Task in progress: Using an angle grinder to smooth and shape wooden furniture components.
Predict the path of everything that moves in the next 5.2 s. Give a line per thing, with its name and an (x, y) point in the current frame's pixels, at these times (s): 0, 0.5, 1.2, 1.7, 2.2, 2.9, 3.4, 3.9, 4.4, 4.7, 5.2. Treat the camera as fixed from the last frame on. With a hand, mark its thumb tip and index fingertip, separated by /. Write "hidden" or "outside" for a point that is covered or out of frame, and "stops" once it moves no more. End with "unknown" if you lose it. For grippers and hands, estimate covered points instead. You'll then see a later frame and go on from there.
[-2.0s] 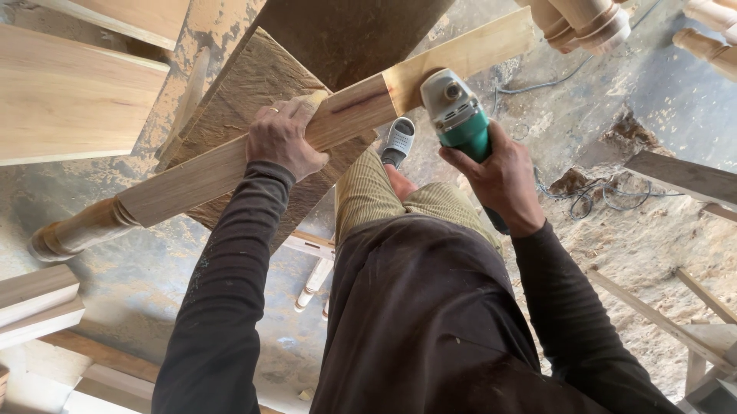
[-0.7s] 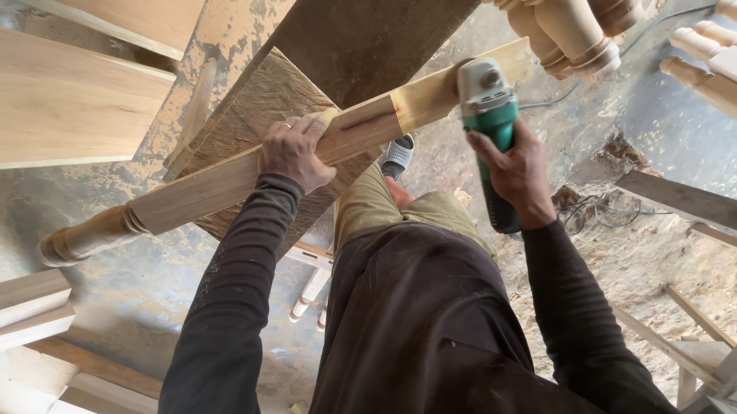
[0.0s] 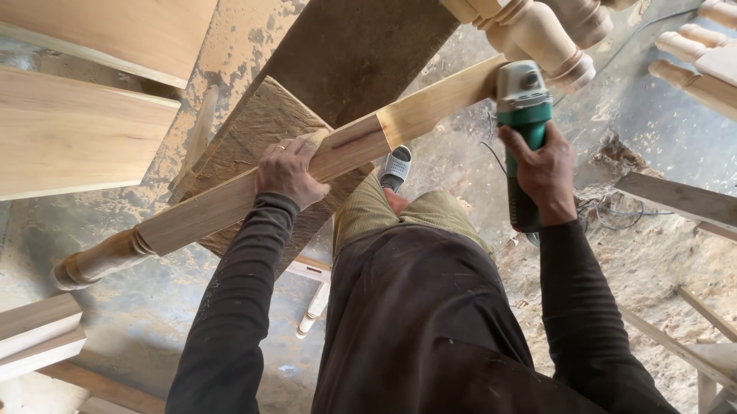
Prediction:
green angle grinder: (525, 132) (445, 150) (552, 124) (528, 123) (520, 139) (584, 179) (584, 207) (492, 183) (481, 185) (480, 180) (509, 170)
long wooden leg with turned end and curved notch: (290, 169) (290, 172) (293, 173) (294, 169) (293, 172) (279, 167) (279, 194) (289, 189) stops
left hand: (324, 183)/(320, 132) (323, 183)/(313, 141) (325, 184)/(316, 138) (324, 184)/(314, 135) (325, 183)/(316, 134) (331, 171)/(309, 113) (306, 209)/(301, 156) (345, 191)/(326, 151) stops
right hand: (501, 133)/(520, 134) (426, 161)/(445, 148) (536, 117)/(547, 119) (512, 110)/(525, 118) (503, 133)/(517, 140) (583, 165)/(574, 160) (597, 206)/(570, 187) (485, 190)/(488, 183) (470, 191)/(475, 185) (469, 189)/(473, 181) (487, 179)/(506, 171)

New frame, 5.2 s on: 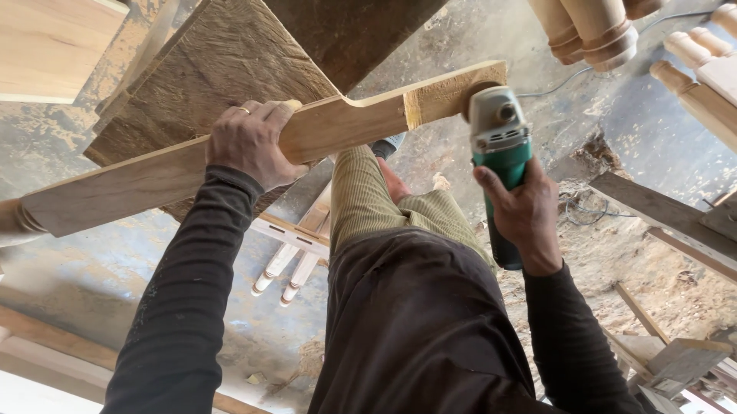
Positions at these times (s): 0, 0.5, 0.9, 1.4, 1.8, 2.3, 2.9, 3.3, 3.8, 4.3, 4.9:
green angle grinder: (502, 163) (473, 171) (521, 162) (475, 156) (495, 148) (519, 143) (513, 157) (467, 168) (462, 153) (458, 148) (473, 144)
right hand: (478, 172)/(498, 163) (453, 179)/(466, 160) (509, 155)/(513, 156) (455, 163)/(471, 151) (480, 147)/(487, 145) (505, 134)/(509, 135) (498, 152)/(506, 150) (448, 177)/(466, 160) (447, 158)/(455, 146) (441, 153)/(451, 145) (453, 150)/(465, 141)

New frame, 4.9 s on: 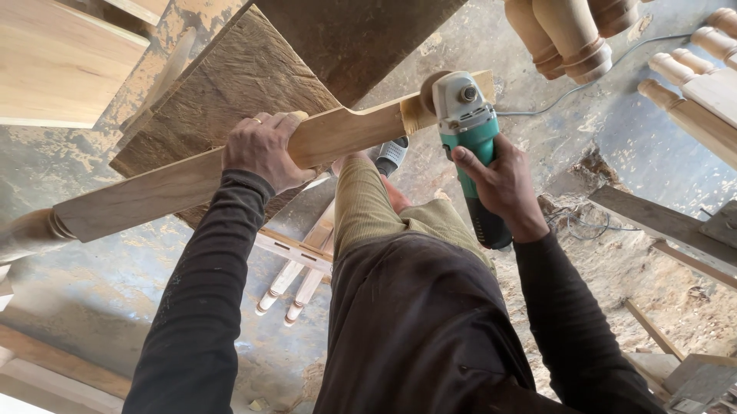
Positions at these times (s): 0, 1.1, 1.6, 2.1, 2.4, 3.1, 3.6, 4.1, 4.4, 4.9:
green angle grinder: (472, 147) (463, 149) (460, 149) (465, 150) (461, 152) (463, 157) (460, 158) (463, 164) stops
right hand: (453, 153)/(465, 146) (449, 150)/(454, 150) (446, 150)/(454, 149) (451, 153)/(458, 151) (448, 157)/(452, 150) (451, 161)/(456, 152) (443, 164)/(452, 151) (451, 171)/(456, 163) (444, 173)/(454, 158) (449, 172)/(460, 164)

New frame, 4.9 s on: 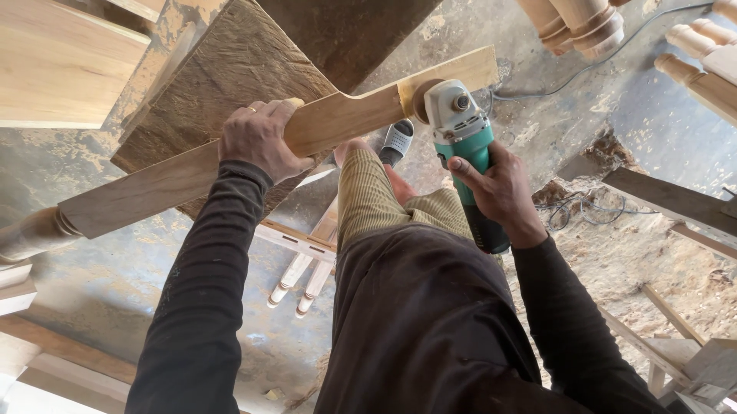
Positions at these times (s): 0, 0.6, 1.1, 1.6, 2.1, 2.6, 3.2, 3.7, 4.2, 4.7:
green angle grinder: (466, 155) (462, 158) (466, 150) (461, 147) (462, 146) (464, 142) (458, 141) stops
right hand: (450, 162)/(461, 153) (442, 165)/(457, 152) (451, 157)/(462, 151) (439, 156)/(453, 139) (444, 152)/(454, 139) (437, 154)/(464, 135) (440, 147)/(450, 137) (443, 143)/(456, 132) (437, 147)/(463, 129) (444, 139)/(452, 133)

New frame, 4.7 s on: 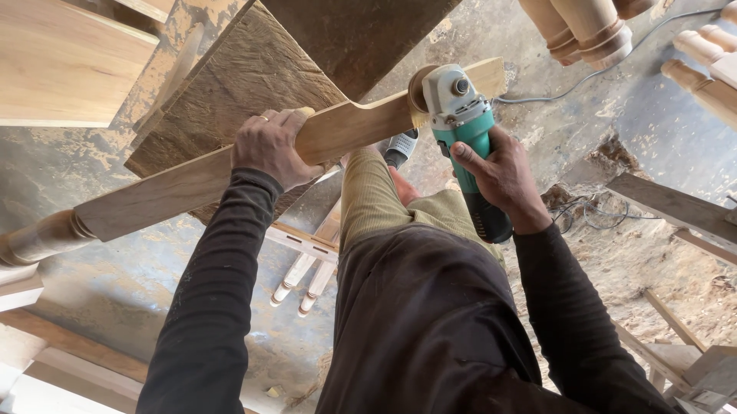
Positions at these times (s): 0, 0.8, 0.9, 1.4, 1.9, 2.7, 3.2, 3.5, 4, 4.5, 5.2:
green angle grinder: (466, 141) (494, 133) (519, 127) (475, 160) (467, 167) (473, 164) (475, 161) (527, 147) (487, 158) (474, 155) (475, 148)
right hand: (451, 146)/(459, 139) (472, 140)/(490, 132) (496, 129)/(513, 128) (461, 167)/(470, 157) (453, 176)/(461, 157) (455, 172)/(468, 159) (451, 170)/(473, 154) (501, 147)/(521, 147) (467, 163)/(483, 152) (455, 162)/(472, 148) (455, 157)/(469, 141)

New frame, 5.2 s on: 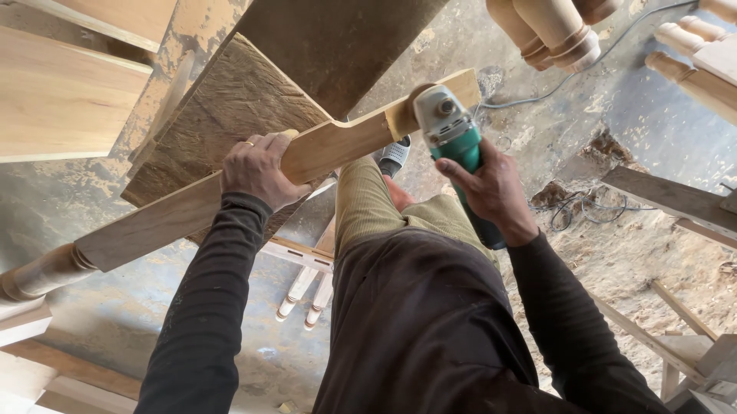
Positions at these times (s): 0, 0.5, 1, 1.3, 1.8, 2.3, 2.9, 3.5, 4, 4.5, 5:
green angle grinder: (458, 155) (464, 152) (494, 152) (473, 159) (487, 147) (461, 158) (474, 150) (450, 150) (454, 149) (514, 129) (452, 153)
right hand: (439, 165)/(453, 148) (447, 157)/(460, 150) (478, 144)/(487, 142) (456, 161)/(473, 156) (470, 143)/(478, 143) (441, 164)/(457, 154) (457, 151)/(467, 147) (438, 158)/(443, 148) (433, 158)/(451, 146) (492, 130)/(508, 129) (438, 162)/(448, 151)

